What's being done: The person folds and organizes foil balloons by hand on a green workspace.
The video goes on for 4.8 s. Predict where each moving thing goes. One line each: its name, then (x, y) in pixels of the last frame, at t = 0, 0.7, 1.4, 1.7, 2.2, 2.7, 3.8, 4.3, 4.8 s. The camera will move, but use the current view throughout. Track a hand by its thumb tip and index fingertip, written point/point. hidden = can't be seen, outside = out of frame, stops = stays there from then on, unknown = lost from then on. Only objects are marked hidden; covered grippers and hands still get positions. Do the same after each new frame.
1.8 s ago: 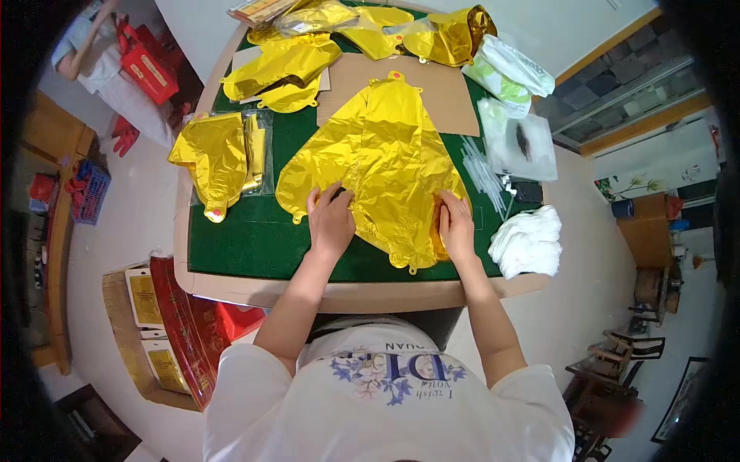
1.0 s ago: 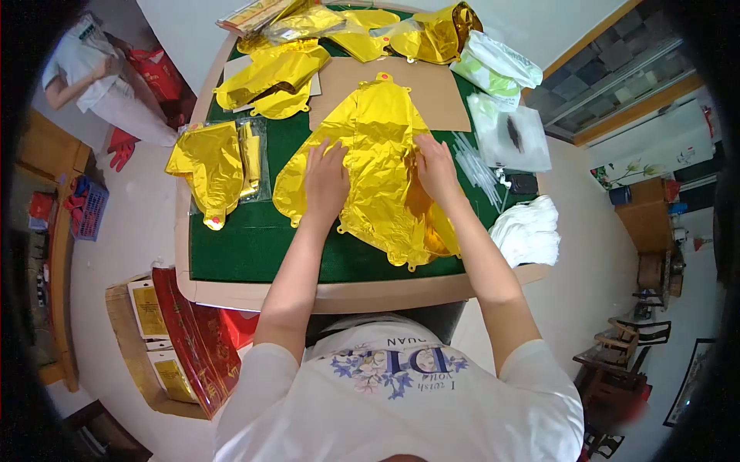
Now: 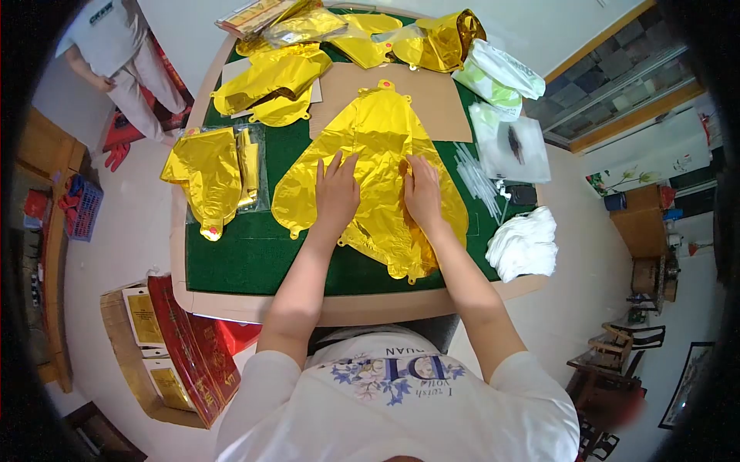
left hand: (353, 177)/(355, 156) (351, 180)/(354, 157) (352, 183)/(354, 159) (378, 187)/(381, 165) (388, 195)/(387, 170) unknown
right hand: (410, 175)/(411, 158) (439, 183)/(435, 167) (440, 188)/(435, 173) (440, 189)/(435, 174) (440, 189)/(435, 172) (437, 177)/(433, 166) (438, 186)/(431, 170) (436, 175)/(432, 161) (431, 162)/(440, 154)

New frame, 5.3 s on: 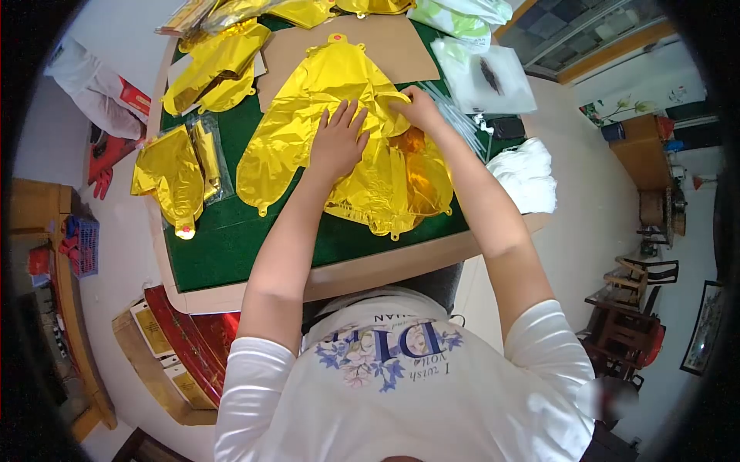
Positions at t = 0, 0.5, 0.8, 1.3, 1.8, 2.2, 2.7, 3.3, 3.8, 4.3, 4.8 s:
right hand: (388, 106)/(400, 100) (384, 111)/(373, 96) (399, 108)/(404, 98) (413, 97)/(410, 97) (399, 121)/(394, 115) (400, 126)/(397, 122) (378, 119)/(373, 101) (373, 122)/(369, 104) (375, 113)/(369, 99) (410, 151)/(420, 147) (409, 161)/(399, 150)

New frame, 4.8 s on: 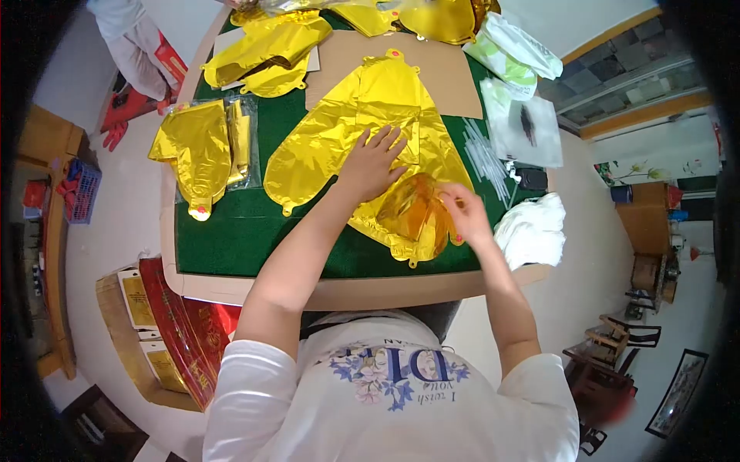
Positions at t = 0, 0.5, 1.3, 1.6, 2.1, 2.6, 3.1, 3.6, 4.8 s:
right hand: (443, 195)/(436, 183) (434, 219)/(420, 201) (440, 229)/(425, 213) (431, 238)/(414, 223) (415, 218)/(410, 200) (422, 201)/(417, 183) (416, 158)/(415, 142) (426, 184)/(420, 167) (448, 238)/(442, 218)

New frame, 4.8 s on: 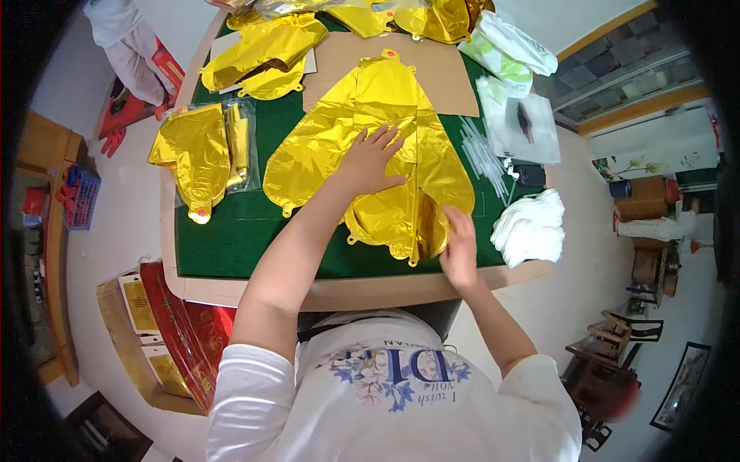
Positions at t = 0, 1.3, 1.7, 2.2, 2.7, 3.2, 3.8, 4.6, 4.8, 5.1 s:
right hand: (447, 236)/(441, 216) (412, 264)/(406, 246) (417, 248)/(410, 231) (424, 246)/(416, 228) (405, 255)/(393, 238) (417, 202)/(414, 181) (437, 243)/(435, 233) (447, 165)/(446, 149) (443, 151)/(440, 132) (433, 155)/(424, 142)

